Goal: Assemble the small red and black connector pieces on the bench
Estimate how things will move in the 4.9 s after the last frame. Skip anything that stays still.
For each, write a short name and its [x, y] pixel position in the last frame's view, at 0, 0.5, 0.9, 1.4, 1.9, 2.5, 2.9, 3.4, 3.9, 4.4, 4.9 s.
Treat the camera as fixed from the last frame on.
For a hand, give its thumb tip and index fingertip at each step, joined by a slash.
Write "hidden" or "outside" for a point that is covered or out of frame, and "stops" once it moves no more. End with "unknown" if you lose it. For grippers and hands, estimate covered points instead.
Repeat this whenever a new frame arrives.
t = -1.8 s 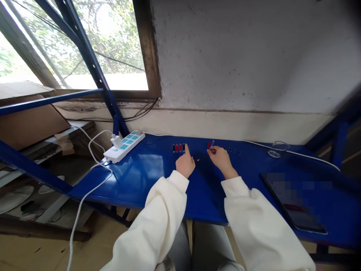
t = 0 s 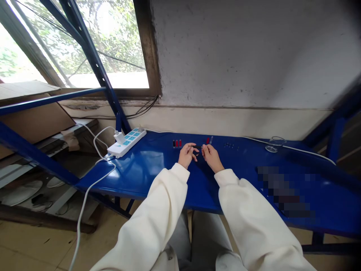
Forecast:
black connector piece: [197, 146] [197, 146] [195, 146] [194, 146] [194, 149] [194, 151] [195, 152] [196, 152] [208, 143] stops
clear plastic sleeve: [200, 146] [201, 146] [200, 146] [200, 142] [196, 148] [195, 147] [197, 146] [205, 143] [211, 141] stops
right hand: [204, 146]/[203, 152] [203, 147]/[202, 147] [202, 147]/[202, 146] [208, 144]/[206, 144] [199, 149]/[198, 150] [196, 152]/[197, 153] [195, 153]/[198, 154] [195, 154]/[195, 155] [209, 146]/[210, 147] [208, 144]/[209, 146] [211, 146]/[211, 145]

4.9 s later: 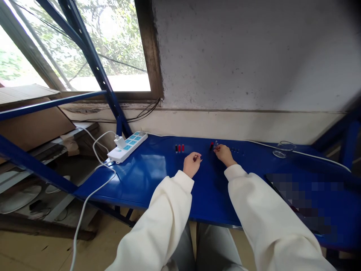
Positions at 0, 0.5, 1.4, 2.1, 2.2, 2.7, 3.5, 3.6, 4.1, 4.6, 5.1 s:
red connector piece: [183, 148] [183, 148] [200, 151] [200, 151] [199, 150] [201, 153] [196, 159] [196, 161] [203, 156] [212, 149] [212, 150]
clear plastic sleeve: hidden hidden hidden [206, 151] [206, 150] [200, 149] [199, 153] [200, 155] [209, 151] [216, 148] [215, 148]
left hand: [199, 158]/[202, 157] [190, 154]/[185, 143] [196, 151]/[195, 149] [197, 151]/[196, 150] [195, 150]/[194, 149] [198, 151]/[197, 151] [197, 151]/[196, 152] [199, 152]/[197, 152] [199, 154]/[198, 153] [201, 157]/[201, 156] [201, 158]/[202, 156]
right hand: [215, 151]/[215, 150] [215, 153]/[217, 152] [209, 150]/[207, 157] [211, 149]/[209, 156] [211, 148]/[210, 156] [207, 151]/[205, 153] [199, 161]/[198, 163] [199, 161]/[198, 163] [202, 158]/[204, 160] [211, 152]/[212, 154] [213, 153]/[214, 153]

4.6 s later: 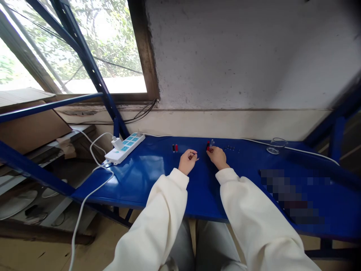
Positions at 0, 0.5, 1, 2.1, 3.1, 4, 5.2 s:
red connector piece: [177, 148] [177, 148] [177, 148] hidden [196, 151] [188, 149] [193, 155]
left hand: [197, 156]/[197, 154] [197, 156]/[198, 155] [196, 159]/[198, 158] [179, 150]/[180, 146] [194, 150]/[194, 149] [185, 145]/[186, 149] [192, 149]/[193, 150]
right hand: [208, 151]/[209, 152] [209, 152]/[211, 152] [211, 152]/[213, 155] [205, 153]/[208, 159] [202, 150]/[201, 155] [203, 150]/[202, 155] [193, 159]/[193, 158]

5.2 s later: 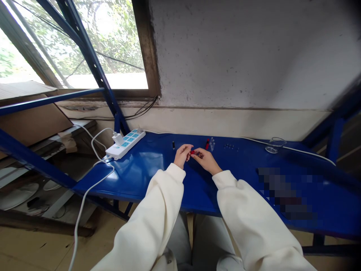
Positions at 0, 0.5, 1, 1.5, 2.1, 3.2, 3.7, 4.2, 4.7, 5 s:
red connector piece: [193, 152] [208, 149] stops
black connector piece: [174, 145] [174, 145] [174, 145] [174, 145] [174, 145] [188, 144] stops
clear plastic sleeve: [196, 151] [212, 148] [211, 147] [211, 147] [212, 149] hidden hidden hidden hidden hidden
left hand: [191, 146]/[193, 147] [194, 150]/[195, 151] [196, 152]/[197, 154] [196, 152]/[197, 154] [170, 143]/[165, 141] [189, 145]/[188, 143] [193, 148]/[194, 145] [192, 146]/[193, 144] stops
right hand: [193, 155]/[192, 154] [207, 153]/[209, 154] [207, 151]/[209, 152] [207, 152]/[209, 152] [211, 151]/[214, 154] [199, 149]/[198, 154] [199, 149]/[199, 153] [199, 150]/[199, 151] [199, 149]/[197, 150] [199, 150]/[196, 149]

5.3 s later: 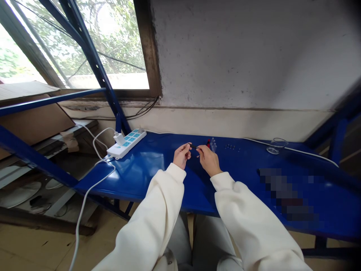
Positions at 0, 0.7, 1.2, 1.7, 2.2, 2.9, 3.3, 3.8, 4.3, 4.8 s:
black connector piece: [191, 145] [191, 147] [190, 147] [188, 147] [187, 147] [206, 154] [206, 154] [205, 153] [201, 149] [204, 152]
clear plastic sleeve: [196, 148] [196, 148] [195, 148] [194, 148] [194, 147] [213, 152] [214, 153] [215, 151] hidden hidden
left hand: [190, 145]/[191, 144] [188, 143]/[188, 148] [186, 144]/[186, 149] [185, 143]/[184, 148] [187, 143]/[186, 145] [209, 154]/[207, 154] [209, 156]/[207, 151] [205, 154]/[207, 152] [204, 147]/[204, 146] [209, 150]/[211, 146]
right hand: [199, 150]/[197, 148] [198, 151]/[196, 149] [198, 151]/[196, 149] [197, 152]/[196, 148] [200, 151]/[199, 149] [213, 156]/[215, 156] [213, 157]/[215, 157] [214, 155]/[215, 155] [210, 156]/[211, 156] [209, 153]/[211, 153]

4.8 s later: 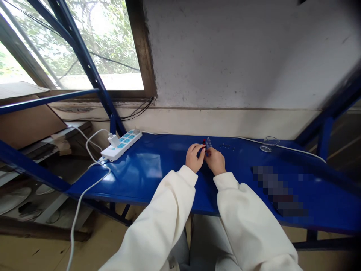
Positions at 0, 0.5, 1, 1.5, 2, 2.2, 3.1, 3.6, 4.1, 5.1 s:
black connector piece: [199, 152] [197, 150] [193, 144] [188, 145] [169, 147] stops
left hand: [204, 150]/[206, 146] [202, 148]/[201, 147] [195, 148]/[195, 149] [190, 148]/[189, 149] [172, 149]/[170, 150] [171, 151]/[170, 150] [173, 149]/[167, 148] [203, 155]/[206, 144] [200, 150]/[200, 150] [198, 147]/[199, 145]
right hand: [204, 152]/[206, 153] [203, 152]/[205, 155] [198, 150]/[199, 151] [195, 151]/[194, 149] [204, 148]/[202, 144] [213, 145]/[212, 142] [209, 154]/[212, 152] [209, 153]/[211, 152] [209, 152]/[211, 153] [203, 154]/[204, 155]

